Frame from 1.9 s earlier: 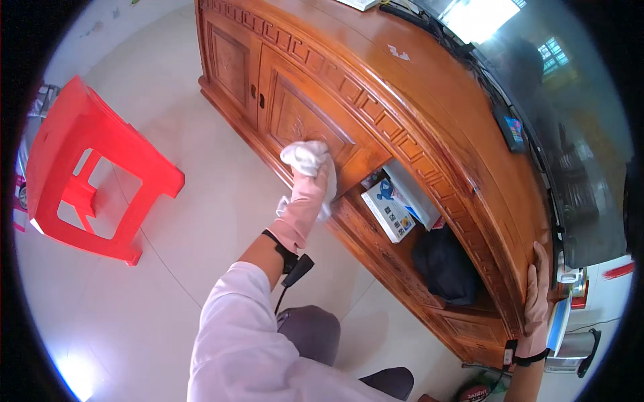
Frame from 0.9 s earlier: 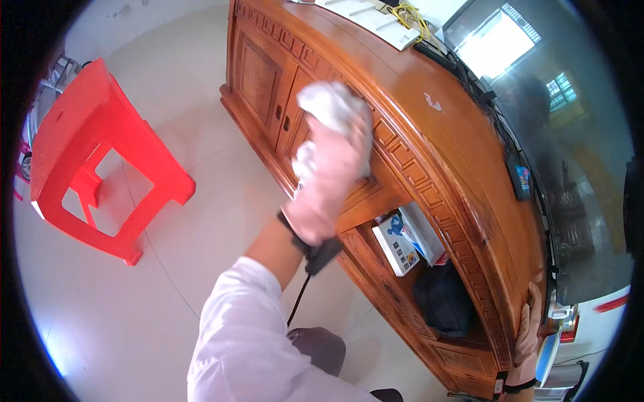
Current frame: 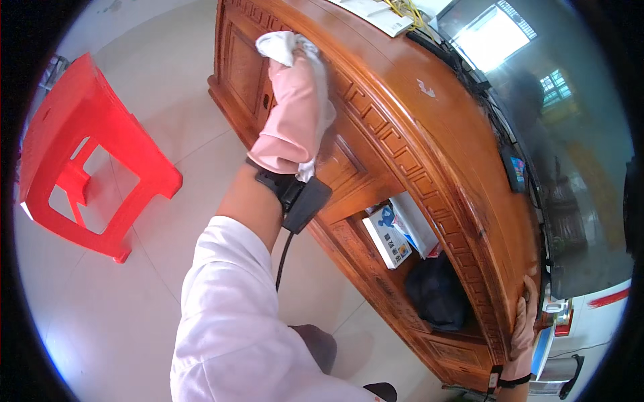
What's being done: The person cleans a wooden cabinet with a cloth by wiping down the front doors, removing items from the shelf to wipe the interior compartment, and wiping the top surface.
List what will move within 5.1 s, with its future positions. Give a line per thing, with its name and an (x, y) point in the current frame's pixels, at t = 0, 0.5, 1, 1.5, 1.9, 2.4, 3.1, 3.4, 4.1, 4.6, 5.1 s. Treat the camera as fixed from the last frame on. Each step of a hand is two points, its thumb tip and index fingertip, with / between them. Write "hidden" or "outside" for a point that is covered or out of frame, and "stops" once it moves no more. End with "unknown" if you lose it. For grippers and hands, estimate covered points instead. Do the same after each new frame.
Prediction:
white cleaning cloth: (292, 50) (301, 65) (305, 87) (314, 103) (315, 107) (313, 125) (322, 128) (304, 99) (337, 165) (373, 173) (355, 180)
left hand: (307, 51)/(303, 51) (329, 68)/(315, 62) (325, 84)/(321, 82) (332, 88)/(322, 87) (328, 85)/(320, 84) (329, 118)/(317, 116) (336, 119)/(326, 112) (331, 98)/(321, 98) (322, 148)/(331, 137) (383, 159)/(377, 154) (374, 182)/(359, 168)

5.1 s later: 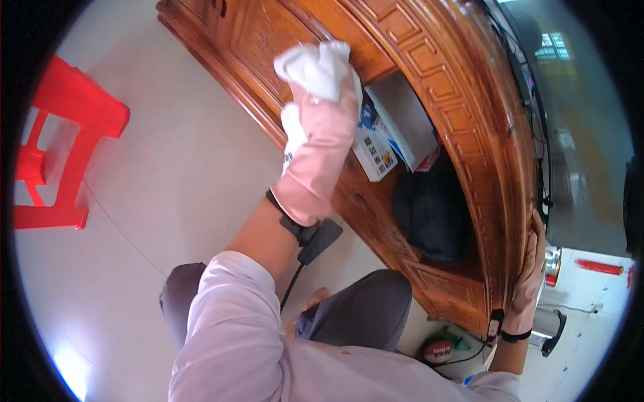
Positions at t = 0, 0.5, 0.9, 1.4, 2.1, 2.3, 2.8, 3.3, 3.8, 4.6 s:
white cleaning cloth: (316, 74) (276, 123) (350, 176) (399, 228) (384, 194) (376, 172) (356, 168) (374, 200) (383, 158) (352, 259)
white and blue medicine box: (373, 149) (373, 149) (373, 149) (373, 149) (368, 143) (363, 137) (392, 169) (353, 170) (380, 198) (504, 67)
left hand: (340, 76)/(321, 60) (299, 115)/(287, 111) (369, 174)/(353, 177) (430, 202)/(405, 211) (351, 154)/(334, 138) (355, 156)/(338, 142) (350, 175)/(340, 159) (327, 165)/(321, 153) (342, 170)/(345, 158) (482, 6)/outside
right hand: (539, 239)/(537, 215) (535, 237)/(535, 217) (397, 291)/(416, 247) (392, 251)/(417, 209) (389, 197)/(410, 168) (375, 185)/(391, 159) (356, 185)/(371, 156) (385, 194)/(398, 176) (366, 208)/(366, 187) (372, 245)/(348, 231)

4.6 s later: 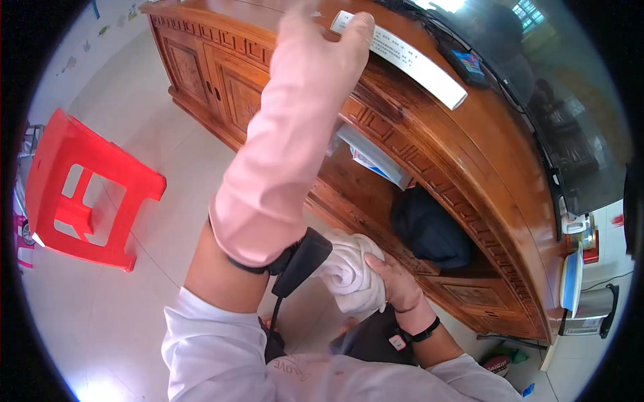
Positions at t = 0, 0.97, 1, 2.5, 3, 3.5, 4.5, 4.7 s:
white cleaning cloth: (352, 271) (359, 303) (359, 302) (349, 293) (350, 306) (372, 281) (360, 268) (366, 271)
white and blue medicine box: (401, 58) (416, 77) stops
stack of papers and booklets: (374, 158) (394, 173) (393, 171) (445, 89) stops
round white and green tub: hidden (355, 139) (355, 139) (355, 139) (358, 128) (390, 202) hidden hidden
left hand: (348, 24)/(308, 20) (376, 131)/(368, 132) (375, 134)/(366, 135) (338, 2)/(319, 3) (371, 156)/(374, 143) (376, 230)/(380, 222) (454, 7)/outside (397, 92)/(416, 70)
right hand: (366, 255)/(348, 248) (366, 300)/(366, 289) (365, 300)/(366, 289) (353, 296)/(355, 282) (357, 306)/(361, 292) (405, 252)/(385, 248) (391, 248)/(363, 244) (396, 252)/(366, 248)

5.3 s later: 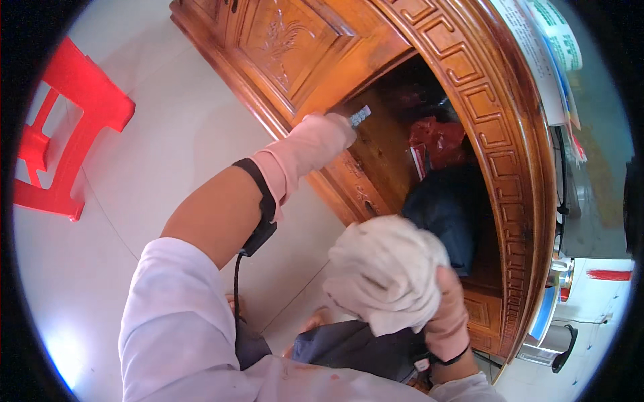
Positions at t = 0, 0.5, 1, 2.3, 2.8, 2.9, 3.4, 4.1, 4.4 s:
white cleaning cloth: (385, 273) (369, 167) (378, 149) (355, 151) (351, 140) (346, 143) (360, 141) (363, 148) (370, 165)
small pink and blue packet: (358, 117) (174, 163) hidden outside hidden hidden hidden hidden hidden
left hand: (326, 141)/(333, 138) (143, 178)/(150, 165) unknown
right hand: (443, 264)/(407, 240) (374, 158)/(397, 128) (366, 129)/(385, 108) (343, 141)/(360, 115) (339, 147)/(362, 112) (339, 146)/(360, 113) (357, 105)/(373, 96) (355, 122)/(374, 102) (357, 161)/(375, 127)

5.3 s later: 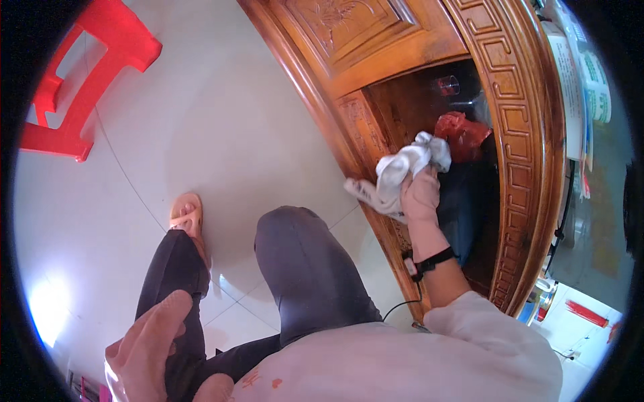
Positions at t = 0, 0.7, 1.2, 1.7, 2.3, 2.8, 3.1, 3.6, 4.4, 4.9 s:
white cleaning cloth: (404, 169) (402, 171) (375, 133) (371, 119) (345, 114) (310, 82) (356, 187) (364, 111) (387, 250) (401, 301)
dark navy zippered bag: (463, 209) (463, 209) (463, 209) (463, 209) (463, 209) (463, 209) (463, 209) (463, 209) (463, 209) (447, 239)
right hand: (409, 164)/(421, 148) (388, 180)/(426, 154) (378, 145)/(397, 119) (372, 129)/(392, 95) (343, 141)/(341, 125) (327, 103)/(324, 95) (376, 201)/(370, 189) (358, 111)/(383, 99) (391, 264)/(404, 237) (409, 310)/(415, 297)

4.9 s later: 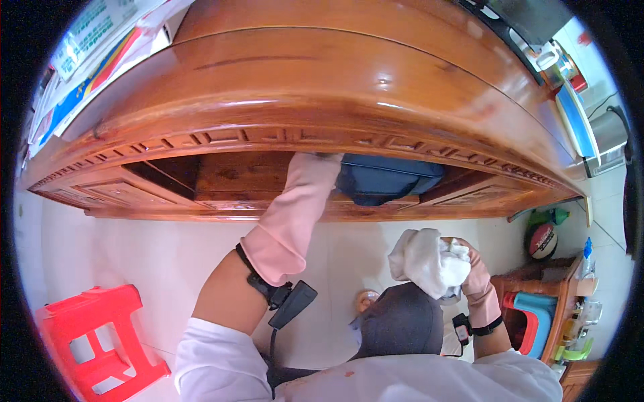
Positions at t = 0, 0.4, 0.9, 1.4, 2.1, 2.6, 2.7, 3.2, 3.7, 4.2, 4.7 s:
white cleaning cloth: (429, 261) (421, 269) (387, 184) (401, 194) (445, 137) (417, 145) (424, 152) (419, 172) (399, 174) (367, 177) (356, 198)
dark navy zippered bag: (387, 178) (314, 190) (272, 178) (286, 152) (279, 187) (271, 189) (274, 189) (278, 161) (280, 170) (263, 173) (238, 178)
left hand: (336, 144)/(318, 134) (251, 176)/(245, 172) (204, 169)/(204, 172) (207, 155)/(210, 153) (238, 171)/(237, 168) (239, 172)/(236, 169) (245, 170)/(242, 167) (239, 160)/(243, 168) (225, 148)/(228, 153) (188, 170)/(194, 171) (174, 189)/(183, 184)
right hand: (444, 261)/(439, 242) (433, 275)/(431, 248) (391, 193)/(407, 159) (408, 214)/(401, 192) (461, 149)/(444, 125) (419, 156)/(412, 134) (426, 177)/(422, 153) (423, 197)/(413, 174) (408, 201)/(399, 179) (386, 204)/(371, 182) (352, 170)/(348, 156)

